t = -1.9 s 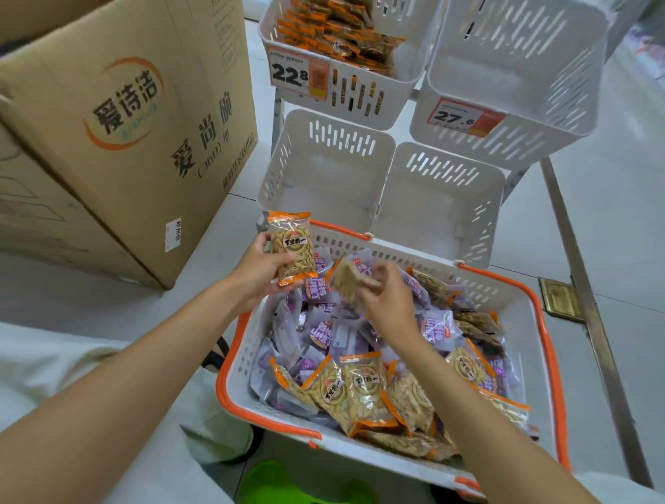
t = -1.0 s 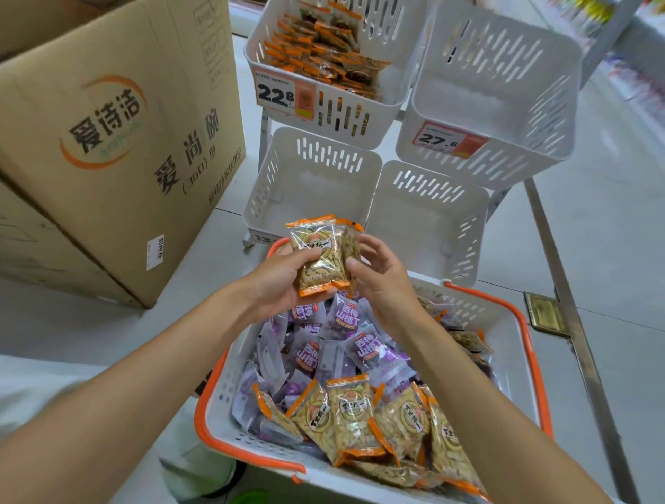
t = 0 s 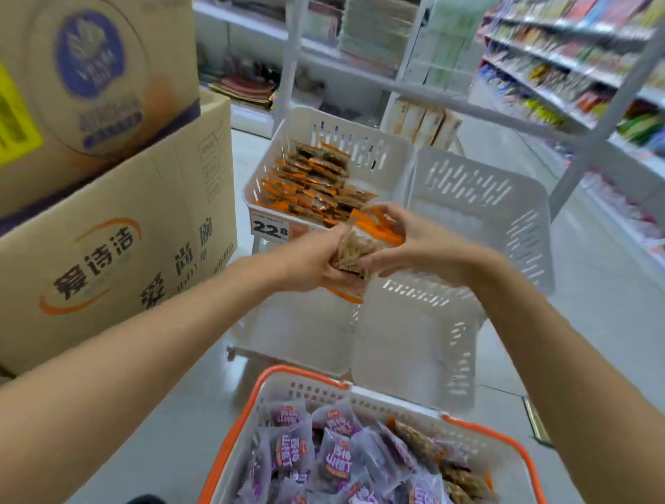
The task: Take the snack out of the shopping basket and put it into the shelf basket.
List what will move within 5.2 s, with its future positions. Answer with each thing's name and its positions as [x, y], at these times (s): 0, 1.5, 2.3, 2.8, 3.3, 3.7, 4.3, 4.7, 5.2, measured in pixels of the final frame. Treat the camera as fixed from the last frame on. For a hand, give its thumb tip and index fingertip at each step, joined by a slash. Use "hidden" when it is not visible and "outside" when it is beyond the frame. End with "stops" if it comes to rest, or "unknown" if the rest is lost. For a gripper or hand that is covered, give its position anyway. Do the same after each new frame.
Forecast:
bunch of orange-edged snack packets: [361, 247] [360, 193] hidden hidden hidden hidden hidden hidden hidden
bunch of orange-edged snack packets: outside outside [290, 457] [333, 412] [387, 169] [359, 167] [363, 161] stops
left hand: [365, 287]/[362, 256] [317, 379]/[312, 358] [290, 485]/[291, 454] [332, 439]/[331, 401] [353, 206]/[353, 151] [338, 176]/[336, 142] [360, 181]/[359, 173] [352, 174]/[350, 169] [352, 172]/[362, 140]
right hand: [361, 265]/[356, 226] [358, 375]/[348, 355] outside/[327, 463] [330, 423]/[335, 400] [395, 175]/[394, 171] [360, 167]/[362, 164] [366, 188]/[357, 153] [360, 177]/[357, 160] [350, 179]/[363, 158]

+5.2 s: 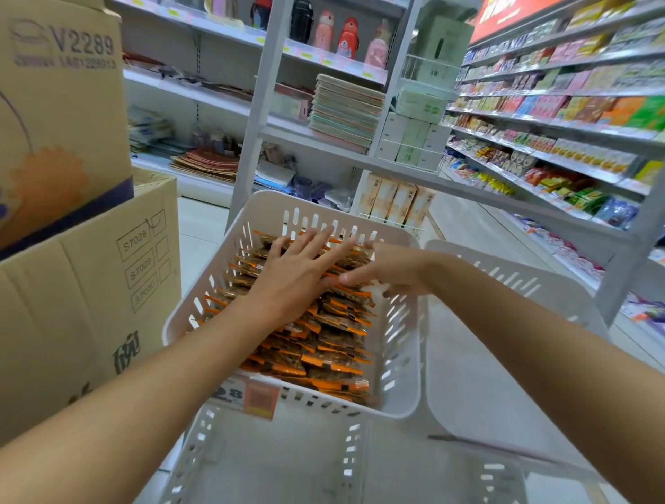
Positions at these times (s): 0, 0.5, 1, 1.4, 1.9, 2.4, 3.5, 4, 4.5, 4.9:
bunch of orange-edged snack packets: [351, 258] [348, 260] [351, 264] [372, 315] hidden hidden hidden hidden hidden hidden
bunch of orange-edged snack packets: hidden hidden hidden hidden hidden hidden outside outside [360, 412] [262, 249]
left hand: [339, 274]/[351, 232] [342, 290]/[344, 238] [329, 284]/[333, 247] outside outside outside outside outside [344, 354]/[325, 346] [228, 233]/[217, 229]
right hand: [337, 283]/[350, 249] [338, 302]/[348, 235] [353, 296]/[355, 244] outside outside outside outside outside [343, 414]/[344, 363] [254, 251]/[275, 242]

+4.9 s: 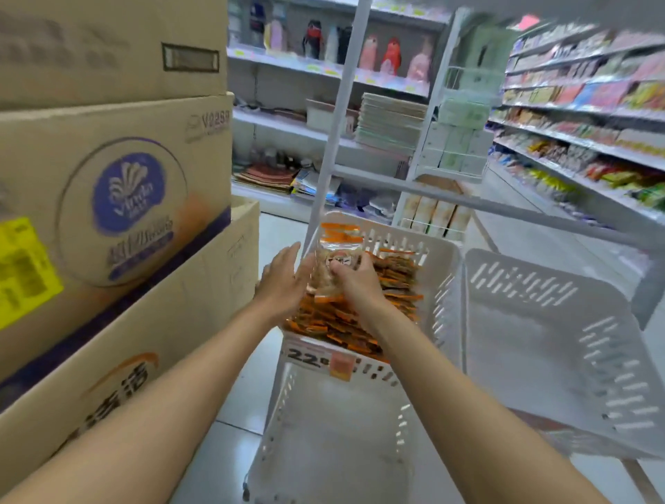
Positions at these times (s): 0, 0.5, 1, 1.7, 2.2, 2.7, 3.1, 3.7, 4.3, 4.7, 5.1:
bunch of orange-edged snack packets: [337, 260] [324, 279] [312, 293] stops
bunch of orange-edged snack packets: hidden hidden hidden outside outside outside outside outside [403, 450] [320, 294] [321, 291]
left hand: [316, 250]/[301, 245] [311, 280]/[297, 254] outside outside outside outside outside outside [396, 397]/[388, 388] [293, 280]/[285, 266] [301, 295]/[299, 265]
right hand: [330, 261]/[343, 254] [318, 286]/[354, 262] outside outside outside outside outside outside [386, 465]/[383, 419] [306, 289]/[310, 286] [308, 309]/[327, 274]

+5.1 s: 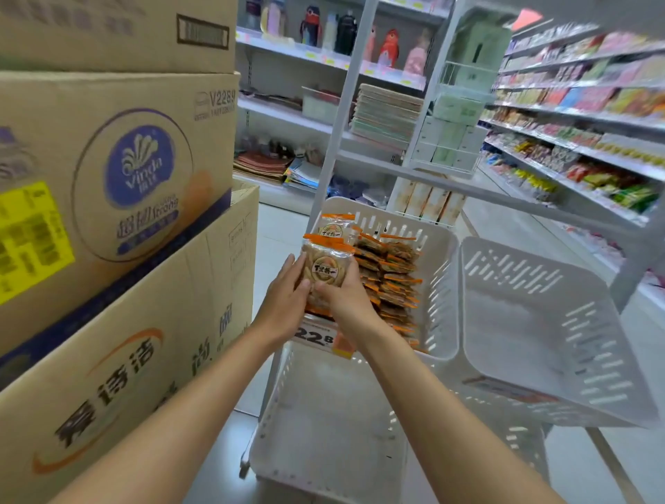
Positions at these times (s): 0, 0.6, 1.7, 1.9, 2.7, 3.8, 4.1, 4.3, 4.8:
bunch of orange-edged snack packets: outside outside outside outside outside outside outside outside [441, 414]
left hand: [307, 276]/[304, 246] [309, 278]/[316, 250] outside outside outside outside outside outside [446, 381]/[410, 374]
right hand: [314, 289]/[332, 256] [327, 276]/[346, 232] outside outside outside outside outside outside [425, 417]/[415, 382]

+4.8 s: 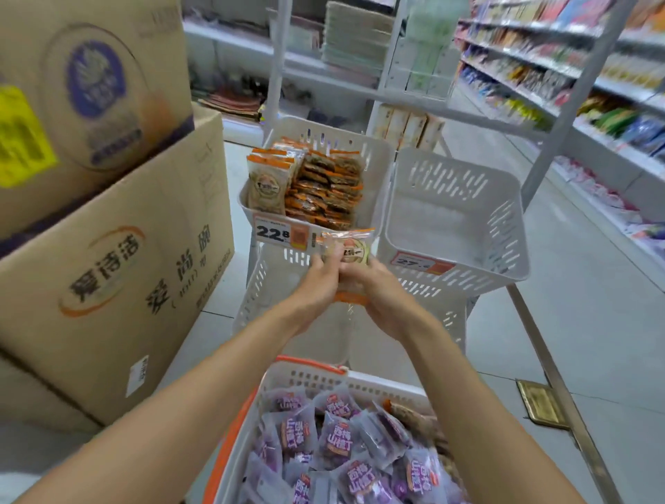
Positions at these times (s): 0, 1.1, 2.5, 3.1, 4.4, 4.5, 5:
bunch of orange-edged snack packets: [348, 264] [305, 188] [306, 198] stops
bunch of orange-edged snack packets: hidden hidden hidden [458, 464] [406, 420] [398, 430] [371, 451]
left hand: [344, 234]/[338, 249] [277, 160]/[263, 146] [306, 235]/[308, 215] [376, 431]/[382, 420] [422, 461]/[405, 401] [407, 461]/[402, 409] [381, 471]/[374, 439]
right hand: [337, 267]/[337, 250] [307, 176]/[328, 147] [346, 247]/[353, 217] [456, 498]/[453, 463] [434, 409]/[429, 417] [427, 407]/[416, 417] outside

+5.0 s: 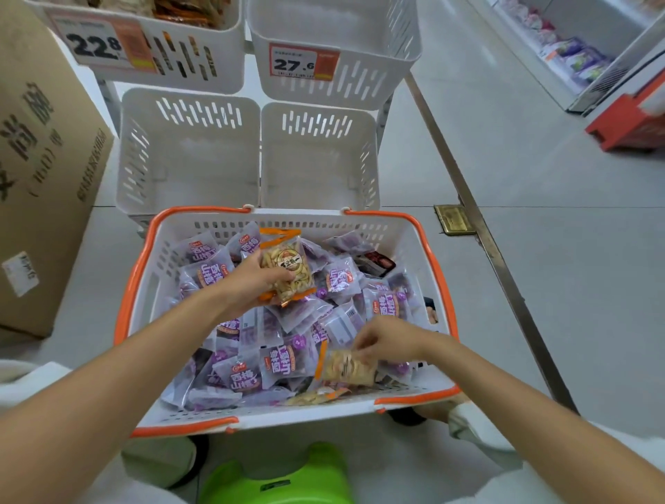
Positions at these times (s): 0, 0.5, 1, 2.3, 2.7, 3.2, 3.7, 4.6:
bunch of orange-edged snack packets: [286, 267] [294, 261] [267, 266] [266, 209] [240, 182] [176, 14] outside outside
left hand: [295, 278]/[289, 259] [306, 267]/[309, 257] [279, 272]/[280, 261] [252, 199]/[254, 196] [214, 145]/[212, 154] outside outside outside
right hand: [360, 358]/[359, 366] [322, 275]/[318, 259] [324, 347]/[326, 356] [290, 207]/[288, 208] [254, 183]/[249, 181] [151, 5]/[150, 2] outside [160, 2]/outside

